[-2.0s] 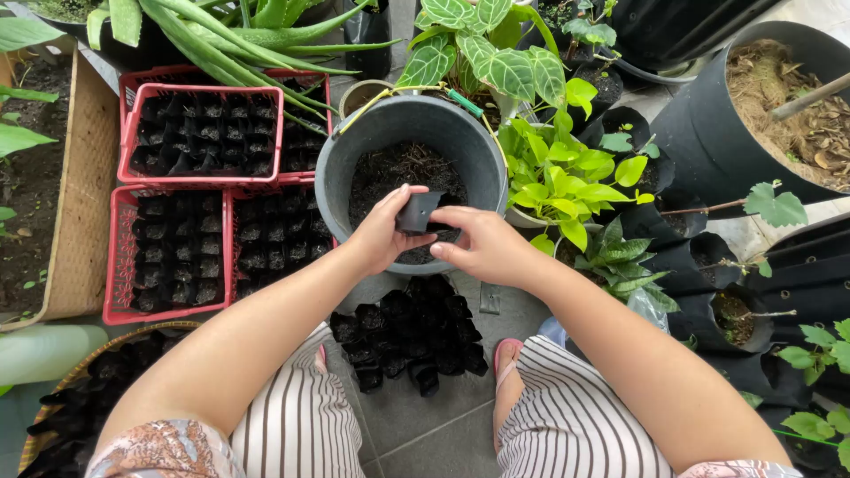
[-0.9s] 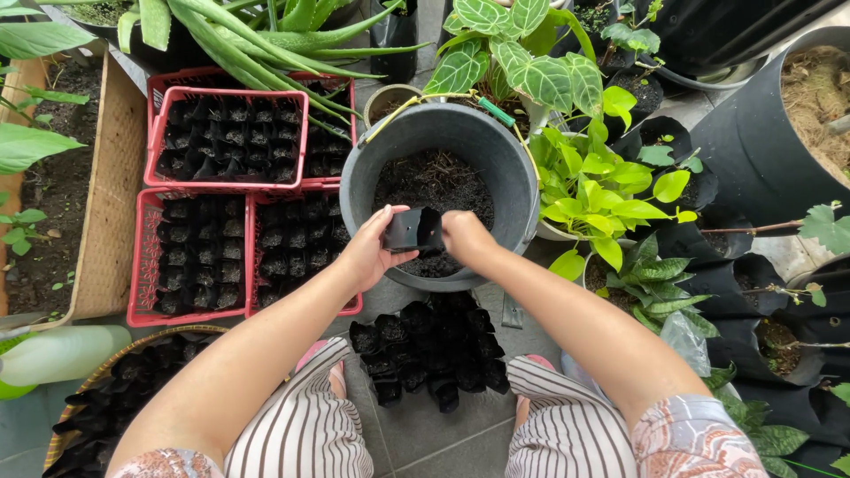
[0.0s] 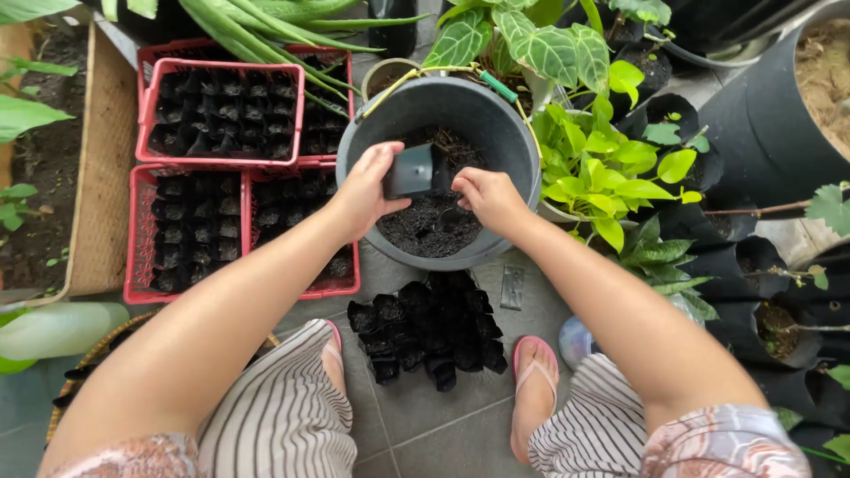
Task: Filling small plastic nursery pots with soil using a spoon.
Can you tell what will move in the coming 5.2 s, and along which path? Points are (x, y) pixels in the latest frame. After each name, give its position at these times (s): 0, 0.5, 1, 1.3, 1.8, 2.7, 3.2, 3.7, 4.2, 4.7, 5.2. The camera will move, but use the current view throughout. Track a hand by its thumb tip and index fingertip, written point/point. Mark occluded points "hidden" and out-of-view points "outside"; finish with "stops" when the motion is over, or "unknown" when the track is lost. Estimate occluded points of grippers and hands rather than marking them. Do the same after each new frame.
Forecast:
small black plastic nursery pot: (416, 171) (407, 190) (421, 197) (423, 193) (424, 190) (421, 182) (430, 190) (426, 183) (421, 181) (428, 181) (432, 186)
metal spoon: (445, 203) (436, 206) (429, 224) (431, 224) (461, 219) (459, 206) (452, 229) (471, 225) (499, 217) (479, 223) (460, 229)
left hand: (389, 144)/(403, 143) (385, 170)/(401, 167) (394, 179)/(412, 174) (395, 177)/(415, 173) (397, 178)/(414, 168) (390, 171)/(405, 164) (403, 174)/(423, 166) (397, 175)/(413, 172) (392, 171)/(403, 171) (396, 172)/(409, 170) (400, 175)/(416, 170)
right hand: (460, 181)/(453, 191) (448, 209)/(439, 202) (437, 224)/(433, 222) (442, 217)/(434, 222) (491, 193)/(474, 204) (467, 205)/(460, 206) (453, 215)/(448, 222) (498, 202)/(484, 210) (548, 194)/(533, 201) (468, 202)/(463, 208) (473, 205)/(460, 214)

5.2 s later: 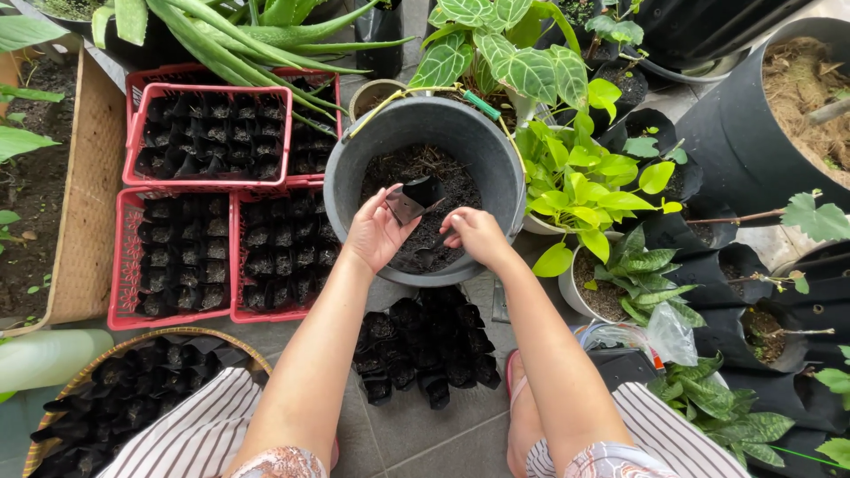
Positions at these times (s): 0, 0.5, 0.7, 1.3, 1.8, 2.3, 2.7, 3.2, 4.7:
small black plastic nursery pot: (414, 199) (407, 200) (409, 196) (410, 199) (415, 198) (422, 206) (433, 204) (429, 203) (413, 201)
metal spoon: (444, 240) (470, 235) (481, 232) (489, 245) (505, 222) (510, 205) (455, 194) (442, 189) (440, 241)
left hand: (383, 189)/(399, 183) (378, 188)/(394, 183) (377, 186)/(393, 180) (379, 189)/(395, 182) (384, 187)/(399, 179) (398, 195)/(411, 185) (404, 194)/(418, 187) (398, 189)/(417, 184) (382, 196)/(397, 191)
right hand: (456, 217)/(444, 226) (509, 212)/(495, 218) (527, 210)/(514, 215) (534, 223)/(521, 228) (566, 206)/(551, 211) (575, 194)/(560, 199) (488, 192)/(475, 200) (468, 214)/(461, 215) (472, 219)/(461, 224)

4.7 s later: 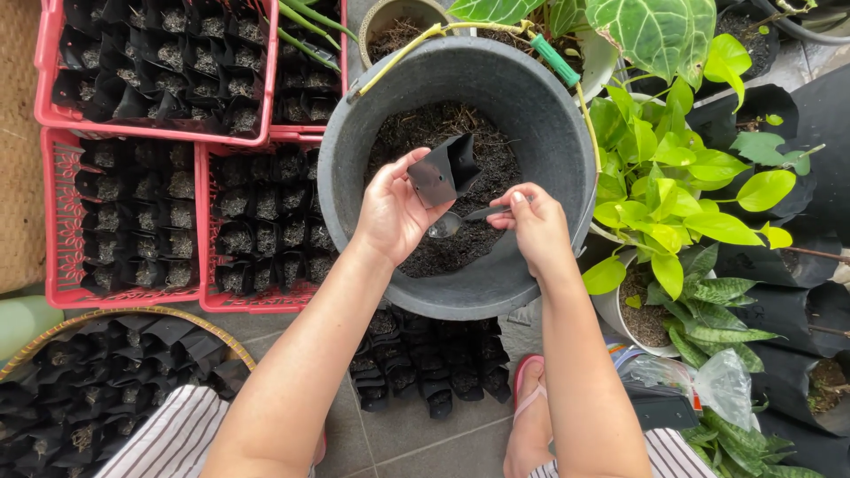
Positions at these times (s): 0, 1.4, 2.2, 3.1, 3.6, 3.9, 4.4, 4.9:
small black plastic nursery pot: (445, 170) (417, 157) stops
metal spoon: (471, 218) (453, 214) (456, 216) (462, 197) (452, 249) (441, 215) (456, 241) (458, 240)
left hand: (403, 159)/(424, 152) (380, 154)/(402, 150) (379, 153)/(396, 157) stops
right hand: (519, 193)/(503, 199) (479, 195)/(465, 203) (500, 187)/(483, 194) (490, 186)/(477, 194) (465, 235)/(459, 243) (459, 209)/(449, 211) (464, 226)/(462, 241) (472, 206)/(481, 226)

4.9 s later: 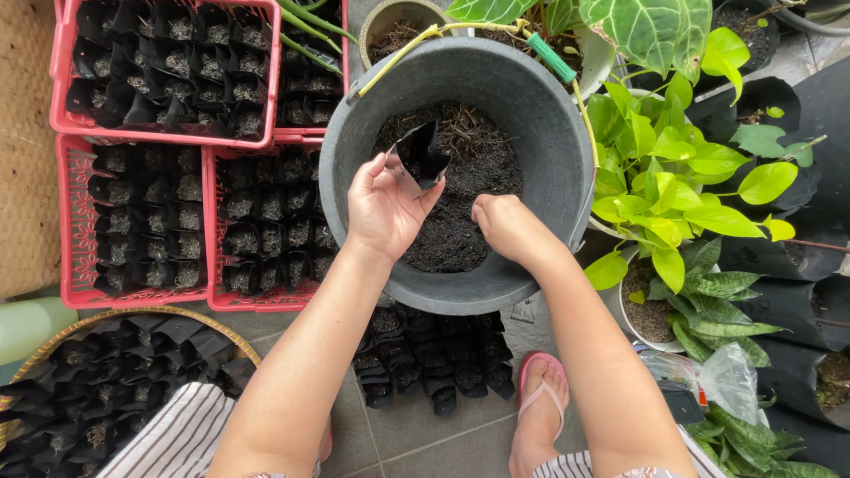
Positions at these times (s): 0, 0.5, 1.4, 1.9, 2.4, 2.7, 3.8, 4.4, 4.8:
metal spoon: (460, 239) (462, 237) (452, 233) hidden hidden hidden hidden (438, 212) (455, 208)
right hand: (475, 206)/(483, 225) (467, 213)/(463, 232) (451, 215)/(449, 233) (452, 202)/(443, 205) (451, 233)/(454, 243) (450, 217)/(446, 225) (435, 205)/(431, 200) (489, 215)/(463, 212) (436, 223)/(431, 230)

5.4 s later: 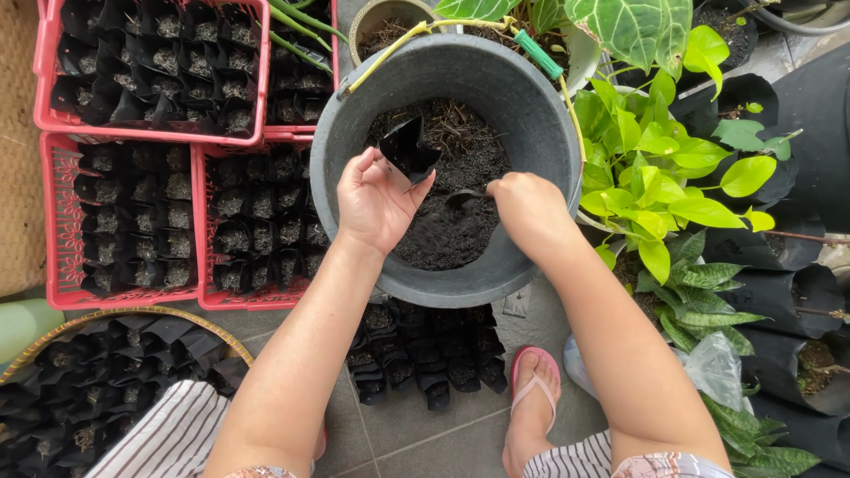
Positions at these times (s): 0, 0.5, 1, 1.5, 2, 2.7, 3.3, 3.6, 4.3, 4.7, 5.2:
metal spoon: (471, 197) hidden hidden hidden (439, 196) (434, 209) (434, 217) (465, 231) (454, 229) (427, 246) (440, 230)
right hand: (500, 187)/(502, 203) (479, 229)/(480, 242) (500, 215)/(496, 226) (459, 239)/(462, 241) (466, 198)/(464, 206) (459, 210)/(448, 212) (459, 210)/(458, 220) (491, 214)/(490, 226) (468, 222)/(470, 230) (435, 242)/(434, 242) (445, 220)/(442, 226)

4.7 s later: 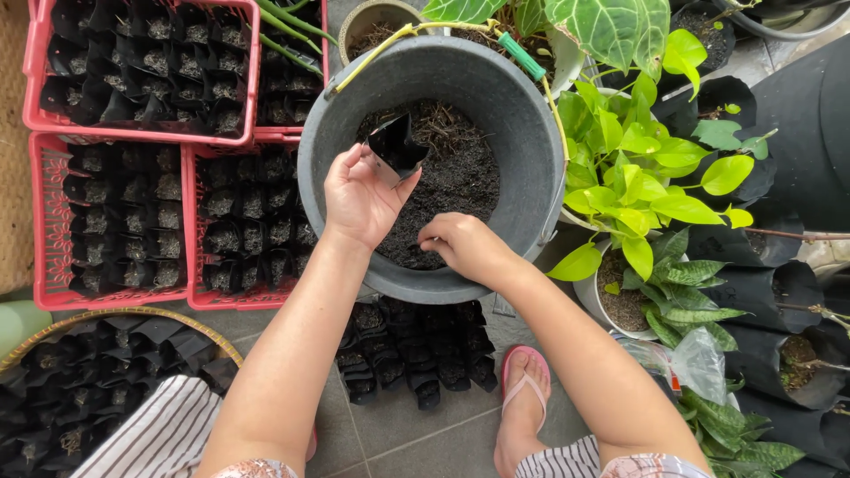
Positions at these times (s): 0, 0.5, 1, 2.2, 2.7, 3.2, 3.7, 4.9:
small black plastic nursery pot: (394, 150) (398, 151) (403, 147) (441, 177) (428, 171) (422, 173) (422, 196) (402, 169)
metal spoon: (416, 246) (428, 229) (445, 224) (510, 178) (457, 185) (439, 193) (442, 203) (517, 180)
left hand: (355, 142)/(365, 150) (359, 144)/(371, 149) (365, 144)/(382, 131) (406, 162)/(428, 140) (387, 158)/(415, 133) (387, 136)/(414, 138) (393, 145)/(420, 153) (366, 144)/(384, 139)
right hand: (424, 242)/(422, 242) (432, 219)/(430, 225) (465, 191)/(451, 205) (564, 154)/(538, 169) (485, 218)/(472, 223) (458, 234)/(449, 235) (465, 216)/(451, 219) (573, 200)/(553, 197)

